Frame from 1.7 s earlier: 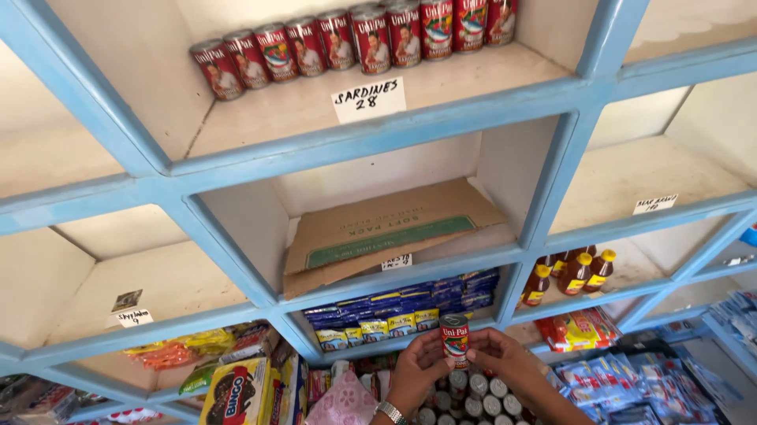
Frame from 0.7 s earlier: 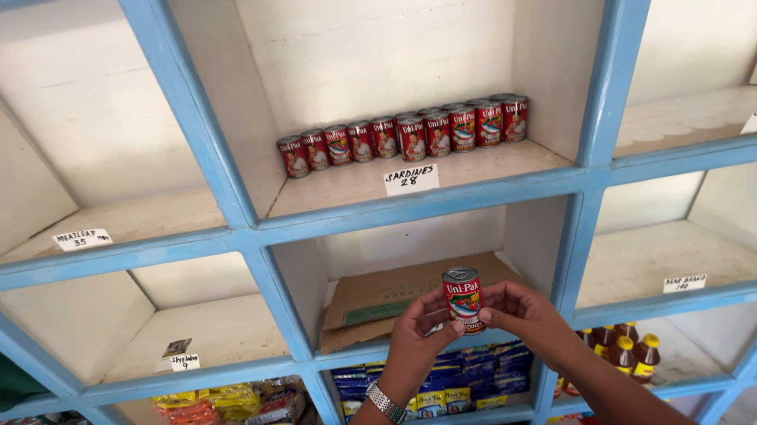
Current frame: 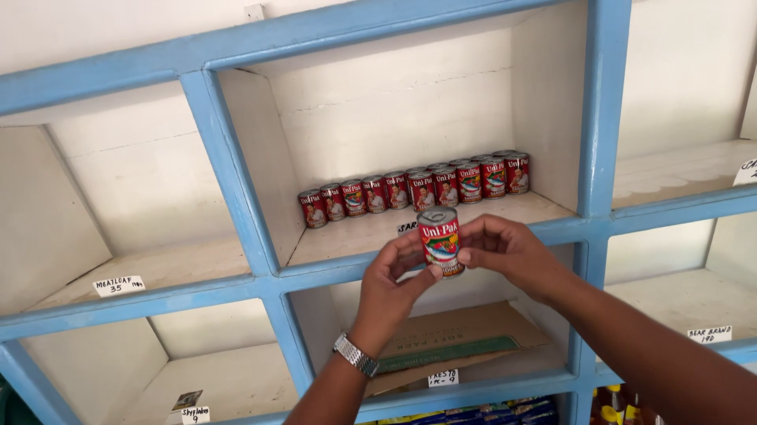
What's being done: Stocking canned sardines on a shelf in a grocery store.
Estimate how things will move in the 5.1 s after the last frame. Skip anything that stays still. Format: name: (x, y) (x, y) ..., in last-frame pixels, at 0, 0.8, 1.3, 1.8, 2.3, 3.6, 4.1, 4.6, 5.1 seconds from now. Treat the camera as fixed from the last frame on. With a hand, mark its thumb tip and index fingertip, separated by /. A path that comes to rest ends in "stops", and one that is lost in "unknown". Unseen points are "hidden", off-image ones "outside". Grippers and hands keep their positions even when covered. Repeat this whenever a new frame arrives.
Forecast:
red Uni-Pak sardine can: (441, 242) (402, 173) (403, 185) (404, 199) (401, 202) (402, 203) (405, 202) (400, 199) (400, 196)
left hand: (438, 271)/(425, 233) (401, 200)/(387, 170) (401, 208)/(389, 184) (404, 221)/(389, 199) (400, 218)/(387, 198) (403, 220)/(385, 211) (403, 222)/(388, 207) (402, 223)/(393, 210) (403, 222)/(398, 205)
right hand: (464, 257)/(456, 240) (419, 185)/(413, 176) (416, 197)/(412, 189) (416, 212)/(413, 204) (417, 210)/(410, 204) (432, 222)/(415, 205) stops

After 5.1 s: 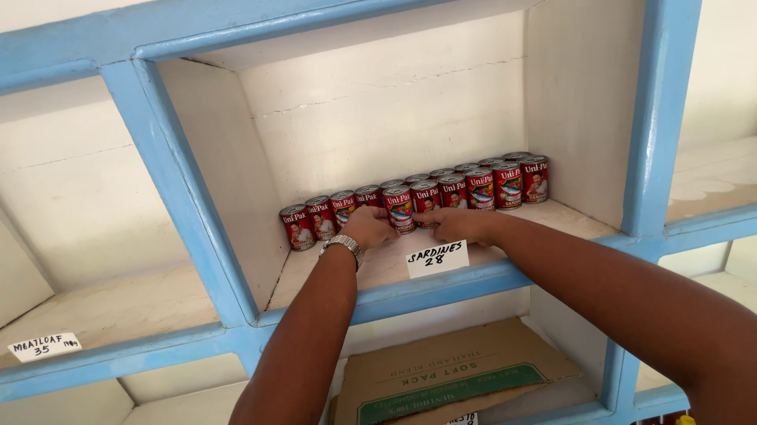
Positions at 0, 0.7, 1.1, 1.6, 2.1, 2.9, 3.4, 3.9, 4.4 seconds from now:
left hand: (399, 236)/(391, 217) (371, 204)/(364, 178) (353, 171)/(337, 149) outside/(508, 417) outside outside outside outside outside
right hand: (434, 239)/(411, 219) (448, 209)/(428, 198) (527, 199)/(524, 177) (593, 408)/(585, 395) outside outside outside outside outside

